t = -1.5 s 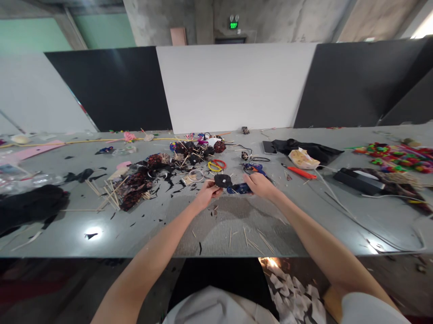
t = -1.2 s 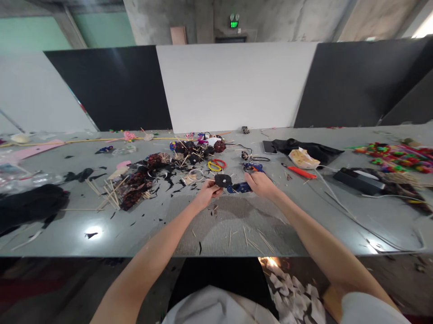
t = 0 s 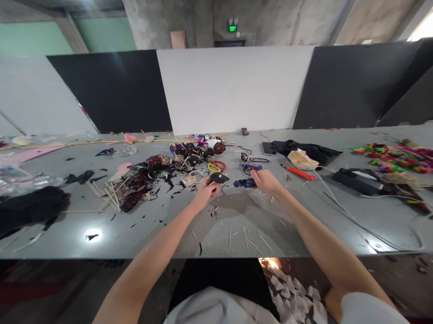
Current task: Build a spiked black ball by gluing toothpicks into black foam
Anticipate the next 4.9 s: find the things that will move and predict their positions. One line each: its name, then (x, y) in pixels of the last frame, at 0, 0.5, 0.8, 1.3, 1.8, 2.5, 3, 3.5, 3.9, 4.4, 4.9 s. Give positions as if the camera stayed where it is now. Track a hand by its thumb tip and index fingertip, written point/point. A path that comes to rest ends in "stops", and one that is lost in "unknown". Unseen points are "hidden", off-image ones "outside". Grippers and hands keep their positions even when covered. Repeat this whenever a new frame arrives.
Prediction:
blue hot glue gun: (247, 183) (243, 187) (238, 190) (238, 188) (238, 187) (239, 188) (240, 187) (240, 187) (243, 186) stops
right hand: (250, 171)/(254, 185) (245, 175)/(251, 188) (242, 178)/(248, 189) (243, 176)/(249, 189) stops

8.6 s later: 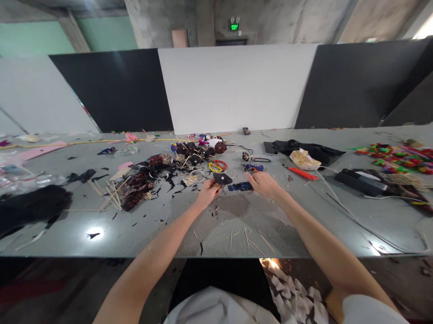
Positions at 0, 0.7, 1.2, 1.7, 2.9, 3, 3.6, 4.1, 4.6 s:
left hand: (224, 182)/(219, 188) (221, 183)/(216, 187) (222, 186)/(217, 189) (225, 187)/(220, 191) (226, 192)/(220, 192) (226, 192)/(220, 192) (225, 190)/(219, 191) (221, 187)/(215, 189) (219, 186)/(213, 188)

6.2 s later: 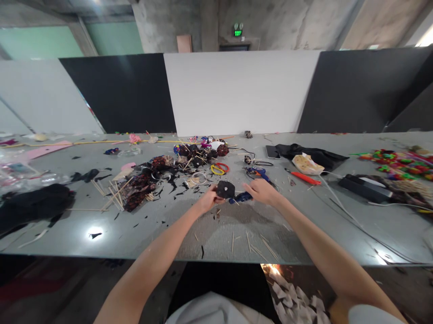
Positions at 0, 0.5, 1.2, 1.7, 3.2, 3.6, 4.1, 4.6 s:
blue hot glue gun: (243, 197) (242, 196) (243, 196) (242, 195) (255, 177) (253, 179) (250, 182) (247, 181)
left hand: (226, 196)/(216, 195) (227, 196)/(218, 195) (226, 195)/(219, 196) (225, 192)/(215, 193) (229, 186)/(229, 189) (232, 188)/(231, 191) stops
right hand: (241, 185)/(254, 198) (242, 183)/(252, 195) (244, 182)/(251, 195) (243, 183)/(251, 195) (265, 173)/(263, 169) (264, 174)/(262, 169) (262, 176)/(259, 170) (258, 175)/(258, 172)

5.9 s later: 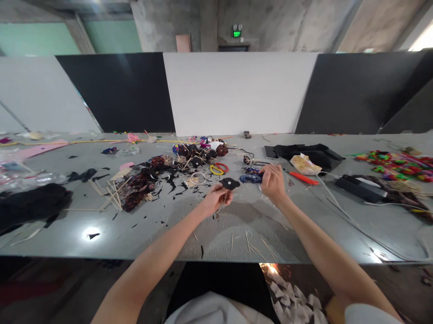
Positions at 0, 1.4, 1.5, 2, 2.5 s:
blue hot glue gun: (253, 177) (239, 196) stops
left hand: (231, 188)/(231, 192) (228, 187)/(226, 199) stops
right hand: (265, 170)/(259, 177) (232, 188)/(228, 184) (232, 189)/(227, 185) (232, 188)/(227, 185) (232, 187)/(229, 180)

